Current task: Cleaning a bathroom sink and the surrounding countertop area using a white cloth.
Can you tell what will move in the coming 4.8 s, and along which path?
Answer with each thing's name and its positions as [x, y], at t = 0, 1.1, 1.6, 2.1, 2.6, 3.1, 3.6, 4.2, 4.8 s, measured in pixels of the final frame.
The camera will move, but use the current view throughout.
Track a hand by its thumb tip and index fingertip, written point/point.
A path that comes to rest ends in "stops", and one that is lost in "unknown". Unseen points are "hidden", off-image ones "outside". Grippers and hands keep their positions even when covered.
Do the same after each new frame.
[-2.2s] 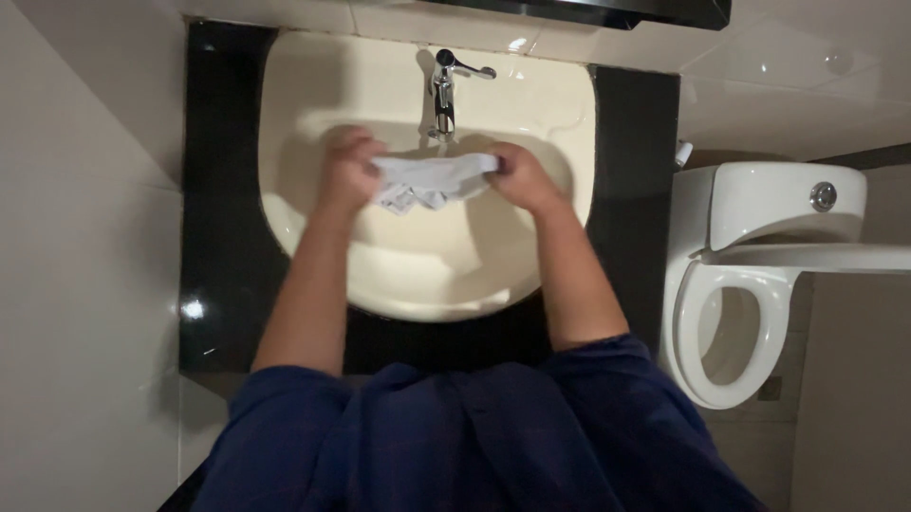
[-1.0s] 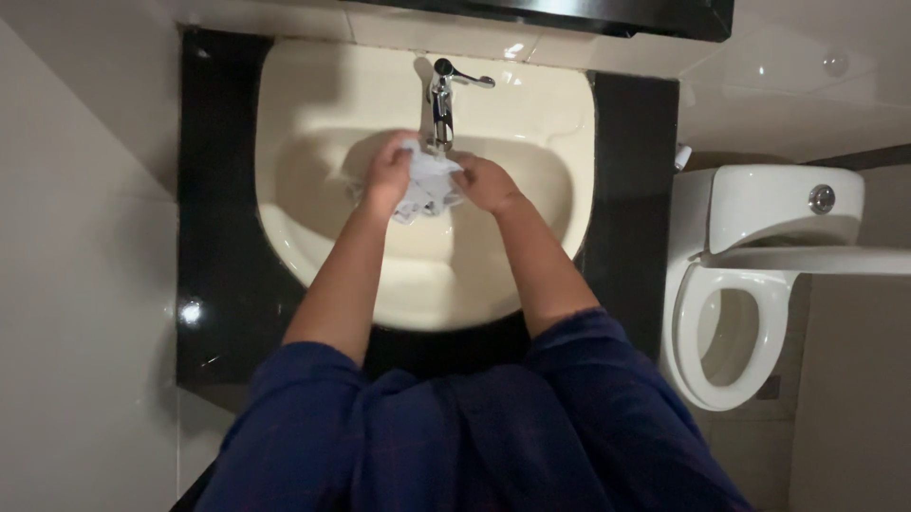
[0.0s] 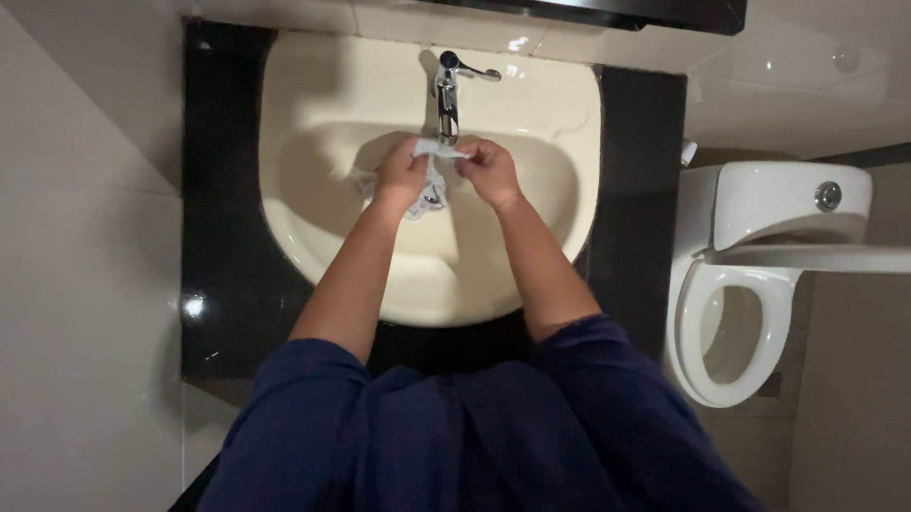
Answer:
white cloth: [431, 176] [445, 174] [451, 158] [448, 186] [453, 228] [440, 200] [434, 201] [440, 171] [455, 189]
left hand: [433, 158]/[429, 145] [448, 168]/[446, 147] [449, 151]/[445, 126] [432, 188]/[449, 171] [442, 280]/[461, 268] [413, 171]/[432, 156] [414, 177]/[419, 159] [456, 161]/[452, 155] [462, 174]/[452, 179]
right hand: [456, 164]/[457, 154] [464, 161]/[471, 130] [505, 93]/[521, 45] [472, 160]/[436, 174] [445, 180]/[440, 186] [451, 209]/[413, 205] [453, 189]/[408, 201] [419, 215]/[422, 205] [462, 150]/[455, 153]

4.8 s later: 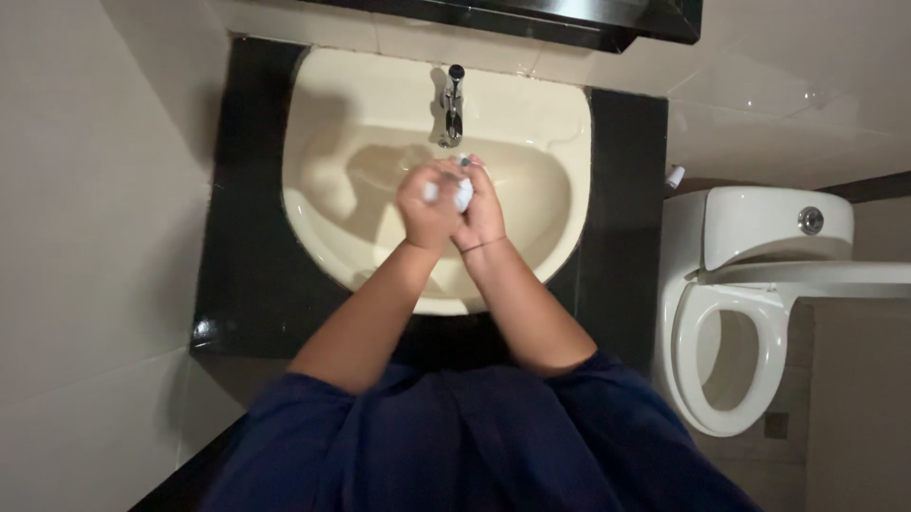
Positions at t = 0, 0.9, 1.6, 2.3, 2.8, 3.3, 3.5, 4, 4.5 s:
white cloth: [454, 193] [434, 213] [460, 200] [448, 241] [468, 235] [485, 231] [563, 250] [647, 318] [745, 371]
left hand: [460, 176]/[451, 182] [424, 153]/[429, 176] [428, 161]/[439, 188] [467, 201]/[455, 225] [471, 220]/[457, 235] [472, 202]/[474, 204] [545, 258]/[543, 219] [624, 328]/[642, 295] [748, 359]/[754, 347]
right hand: [462, 161]/[456, 163] [445, 208]/[437, 190] [479, 177]/[484, 164] [409, 302]/[405, 303] [400, 307]/[397, 306] [503, 249]/[504, 234] [591, 256]/[594, 233] [681, 325]/[685, 305] [760, 364]/[769, 349]

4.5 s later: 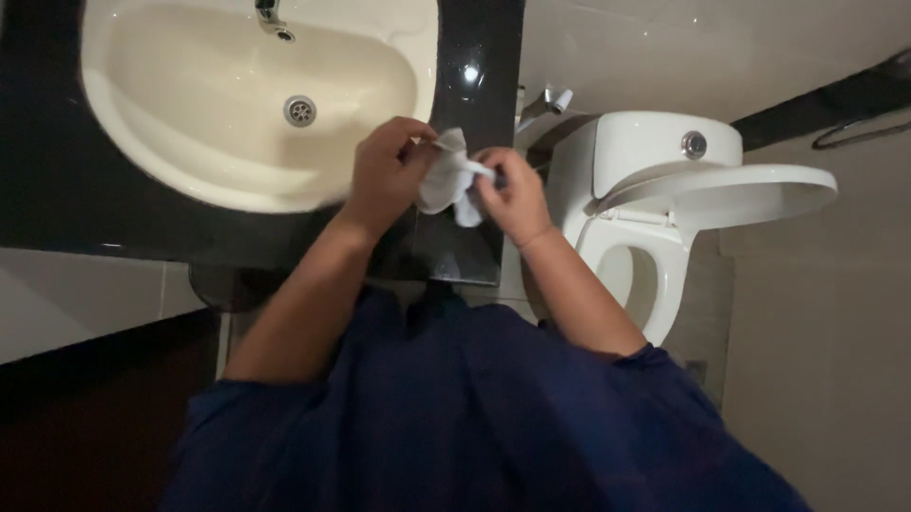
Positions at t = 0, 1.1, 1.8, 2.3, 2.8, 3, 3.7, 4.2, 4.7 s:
white cloth: [451, 178] [422, 203] [453, 90] [435, 188] [464, 176] [448, 196] [488, 216] [467, 151] [464, 212]
left hand: [432, 153]/[434, 138] [388, 168]/[394, 176] [313, 62]/[316, 41] [367, 254]/[370, 218] [308, 186]/[322, 164] [290, 160]/[293, 169] [470, 202]/[474, 186] [408, 200]/[422, 190] [433, 200]/[439, 185]
right hand: [480, 179]/[486, 162] [464, 203]/[481, 202] [604, 84]/[597, 72] [519, 253]/[516, 224] [598, 176]/[598, 163] [631, 158]/[629, 142] [528, 218]/[533, 194] [520, 216]/[511, 190] [513, 202]/[519, 182]

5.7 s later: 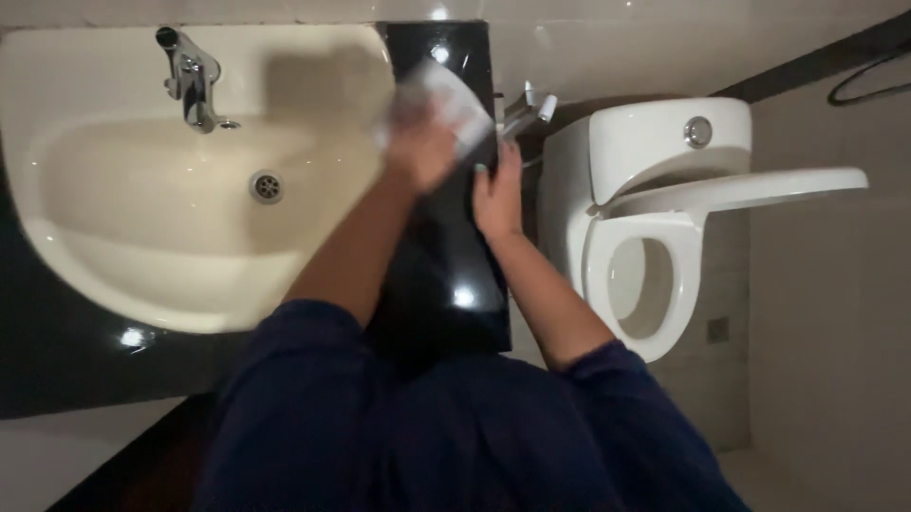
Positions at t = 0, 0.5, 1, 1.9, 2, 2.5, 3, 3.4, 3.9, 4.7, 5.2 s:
white cloth: [438, 111] [403, 77] [417, 78] [388, 110] [306, 73] [349, 74] [459, 84] [470, 88] [487, 80] [250, 50] [392, 57]
left hand: [444, 149]/[454, 122] [422, 108]/[431, 71] [432, 106]/[443, 63] [390, 134]/[385, 102] [352, 100]/[326, 65] [391, 92]/[375, 68] [470, 103]/[479, 87] [490, 135]/[499, 126] [508, 103]/[506, 95] [296, 77]/[287, 37] [419, 84]/[424, 43]
right hand: [488, 170]/[506, 143] [460, 169]/[485, 132] [457, 170]/[482, 133] [456, 171]/[482, 134] [455, 173]/[482, 135] [451, 175]/[486, 137] [460, 170]/[496, 133] [457, 164]/[495, 123] [454, 157]/[503, 122] [452, 168]/[498, 127] [472, 168]/[503, 132]

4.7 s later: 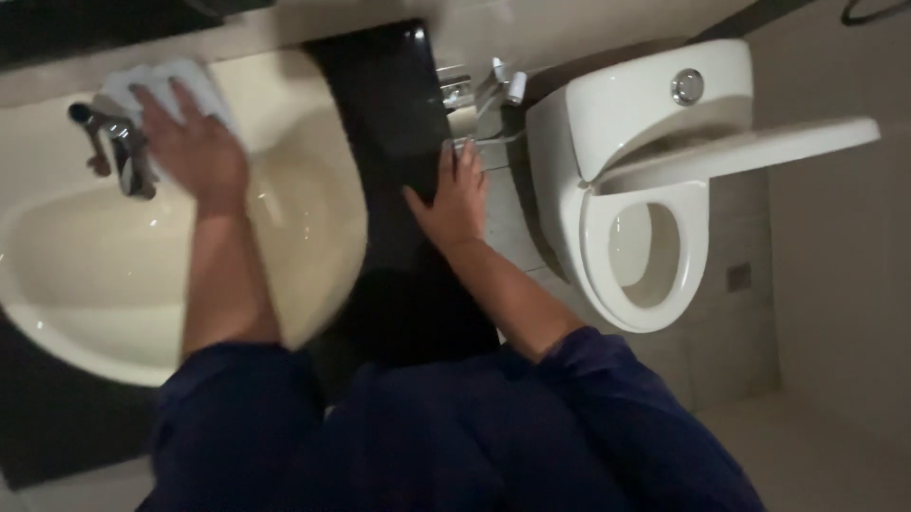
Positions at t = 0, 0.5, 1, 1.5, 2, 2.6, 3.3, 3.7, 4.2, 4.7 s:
white cloth: [168, 105] [320, 85] [473, 340] [441, 237] [358, 122] [321, 371] [150, 436] [260, 385] [56, 444] [0, 474]
left hand: [227, 122]/[204, 83] [355, 108]/[352, 63] [470, 358]/[495, 342] [465, 245]/[471, 221] [394, 155]/[378, 140] [342, 382]/[344, 360] [173, 412]/[135, 407] [293, 387]/[283, 365] [84, 433]/[52, 425] [30, 438]/outside
right hand: [408, 192]/[449, 141] [430, 187]/[456, 145] [518, 265]/[504, 269] [517, 302]/[511, 295] [516, 310]/[511, 301] [454, 277]/[458, 241] [402, 301]/[402, 267] [272, 340]/[246, 317] [180, 358]/[202, 351] [166, 358]/[173, 351]

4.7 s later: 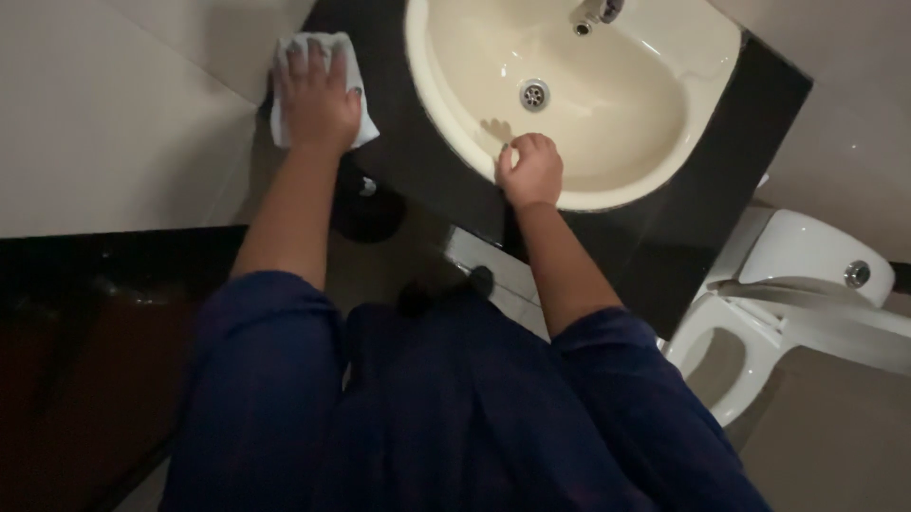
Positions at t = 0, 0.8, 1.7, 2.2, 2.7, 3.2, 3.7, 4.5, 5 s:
white cloth: [319, 90] [404, 124] outside outside outside outside outside [349, 94] [416, 188]
left hand: [358, 91]/[341, 45] [427, 125]/[430, 91] [415, 14]/outside outside outside outside outside [373, 125]/[384, 100] [425, 201]/[426, 176]
right hand: [508, 146]/[513, 147] [495, 152]/[506, 139] [501, 146]/[518, 134] [501, 144]/[518, 131] [499, 147]/[519, 130] [499, 143]/[518, 129] [501, 148]/[519, 135] [496, 147]/[511, 136] [474, 168]/[497, 134]

